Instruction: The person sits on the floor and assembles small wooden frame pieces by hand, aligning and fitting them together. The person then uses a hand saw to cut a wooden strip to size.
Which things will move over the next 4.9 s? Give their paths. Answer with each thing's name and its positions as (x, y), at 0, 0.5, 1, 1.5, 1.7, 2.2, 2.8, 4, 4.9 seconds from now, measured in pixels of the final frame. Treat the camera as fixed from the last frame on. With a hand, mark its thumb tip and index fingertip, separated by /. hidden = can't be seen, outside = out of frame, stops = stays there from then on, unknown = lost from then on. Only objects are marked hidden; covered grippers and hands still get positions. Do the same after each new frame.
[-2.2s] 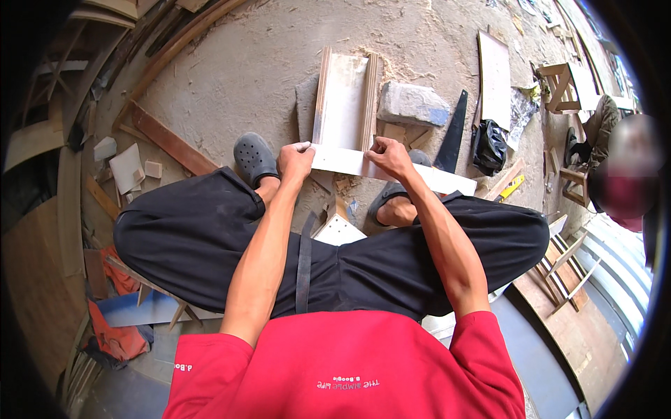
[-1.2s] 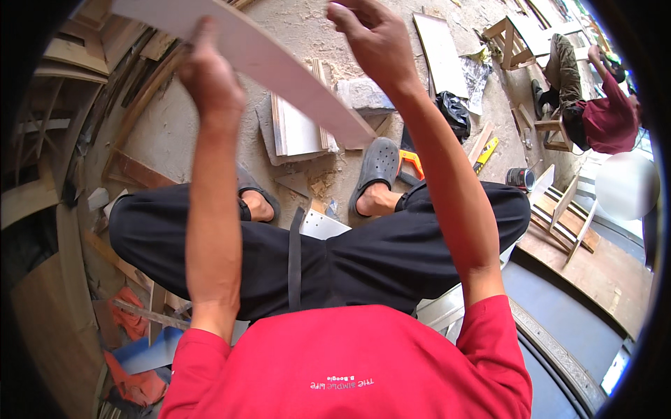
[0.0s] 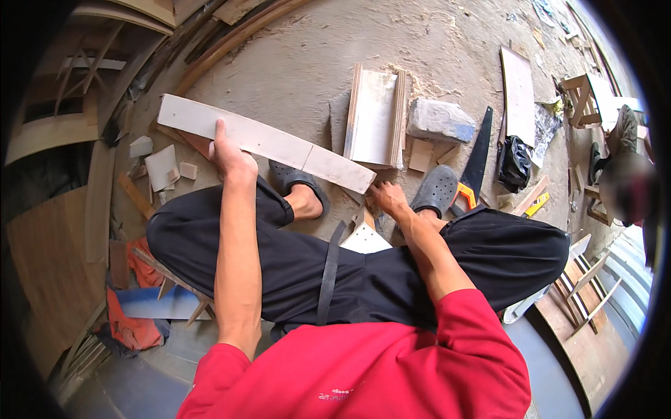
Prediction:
long white wooden strip: (270, 144) (264, 151) (278, 149) (375, 165) (401, 173) (421, 183) (428, 177) (426, 182) (429, 185)
left hand: (219, 120)/(220, 120) (208, 142)/(215, 139) (221, 137)/(226, 137) (331, 150)/(338, 152) (368, 161)/(376, 160) (380, 166)/(379, 171) (338, 154)/(339, 153) (344, 161)/(342, 157) (349, 163)/(343, 156)
right hand: (376, 196)/(374, 192) (389, 192)/(386, 186) (384, 192)/(386, 188) (483, 150)/(480, 145) (465, 150)/(468, 144) (422, 200)/(420, 166) (432, 193)/(427, 162) (432, 196)/(424, 166) (436, 200)/(429, 170)

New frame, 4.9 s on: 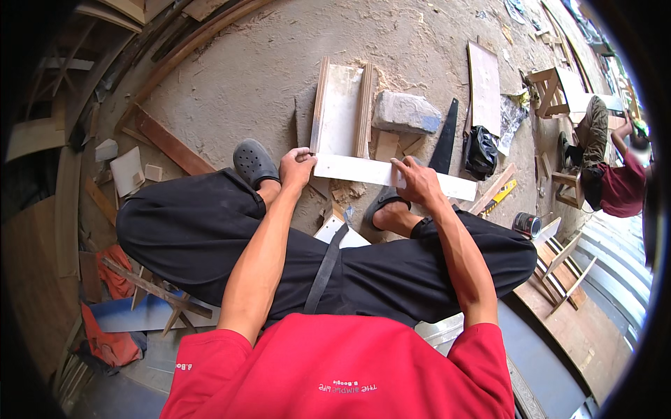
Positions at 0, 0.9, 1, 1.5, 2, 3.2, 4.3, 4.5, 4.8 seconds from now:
right hand: (404, 190)/(395, 161) (399, 184)/(389, 156) (399, 183)/(389, 155) (399, 183)/(389, 154) (398, 184)/(388, 154) (362, 136)/(377, 141) (387, 136)/(388, 141) (385, 150)/(378, 148) (380, 151)/(377, 146)

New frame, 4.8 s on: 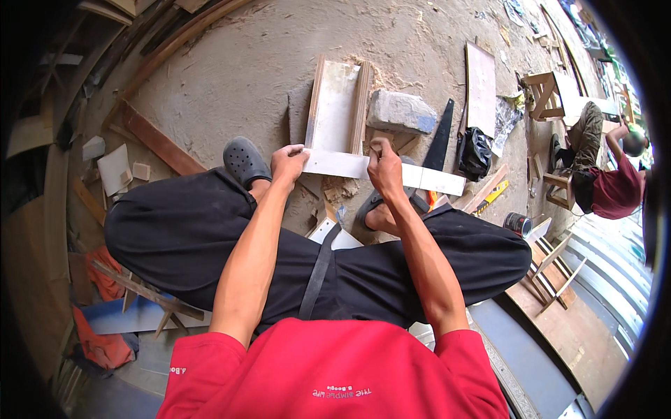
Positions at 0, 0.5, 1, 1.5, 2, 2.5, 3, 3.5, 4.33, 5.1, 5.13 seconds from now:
right hand: (376, 151)/(372, 147) (347, 141)/(365, 149) (352, 143)/(360, 147) (351, 141)/(360, 147) (350, 142)/(360, 147) (350, 141)/(360, 147) (386, 135)/(385, 123) (354, 163)/(355, 167) stops

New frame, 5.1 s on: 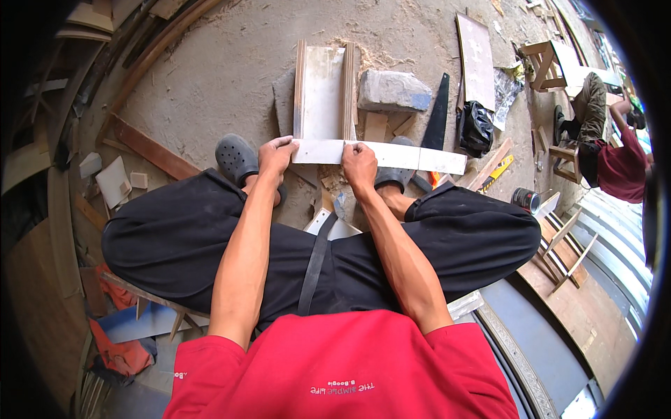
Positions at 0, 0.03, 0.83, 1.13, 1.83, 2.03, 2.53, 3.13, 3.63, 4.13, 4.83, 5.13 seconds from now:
left hand: (296, 143)/(292, 139) (296, 143)/(291, 139) (297, 142)/(292, 139) (296, 143)/(291, 138) (294, 142)/(290, 138) (297, 140)/(292, 136) (297, 141)/(293, 137) (298, 140)/(293, 138) (297, 140)/(293, 138) (298, 140)/(294, 138) (292, 130)/(293, 131) (280, 109)/(279, 110)
right hand: (349, 144)/(349, 152) (349, 144)/(349, 152) (349, 145)/(348, 155) (349, 146)/(347, 154) (346, 148)/(347, 157) (357, 142)/(357, 148) (350, 141)/(352, 143) (350, 141)/(353, 144) (349, 141)/(353, 145) (367, 135)/(370, 136) (365, 134)/(368, 134) (365, 120)/(370, 119)

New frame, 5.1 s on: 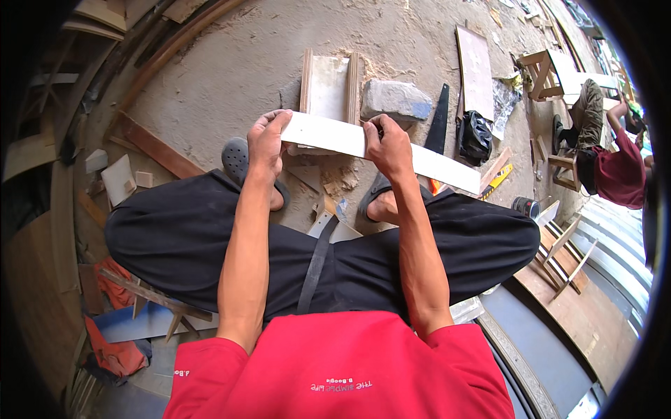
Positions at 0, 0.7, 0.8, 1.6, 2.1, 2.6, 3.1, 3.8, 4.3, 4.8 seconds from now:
long white wooden strip: (384, 146) (383, 160) (383, 160) (382, 161) (382, 162) (383, 161) (381, 168) (378, 174) (376, 166) (375, 159)
left hand: (287, 112)/(286, 113) (299, 144)/(295, 145) (299, 144)/(295, 146) (299, 146)/(298, 147) (298, 147)/(298, 151) (299, 147)/(299, 151) (297, 155)/(299, 159) (294, 156)/(295, 158) (287, 149)/(289, 151) (282, 145)/(286, 146)
right hand: (368, 125)/(372, 125) (361, 142)/(364, 142) stops

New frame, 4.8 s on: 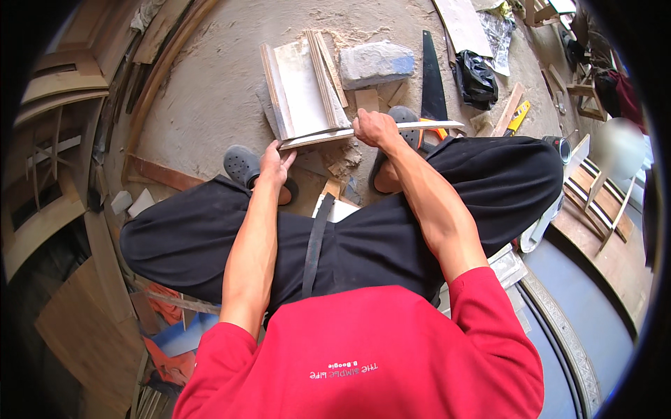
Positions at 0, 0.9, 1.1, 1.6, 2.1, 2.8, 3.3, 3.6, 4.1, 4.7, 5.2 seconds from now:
left hand: (277, 140)/(283, 140) (275, 139)/(283, 140) (278, 137)/(285, 139) (286, 135)/(283, 135) (282, 136)/(284, 136) (285, 136)/(286, 138) (287, 137)/(288, 139) (287, 136)/(287, 137) (280, 133)/(286, 138) (282, 133)/(282, 135) (333, 138)/(327, 126)

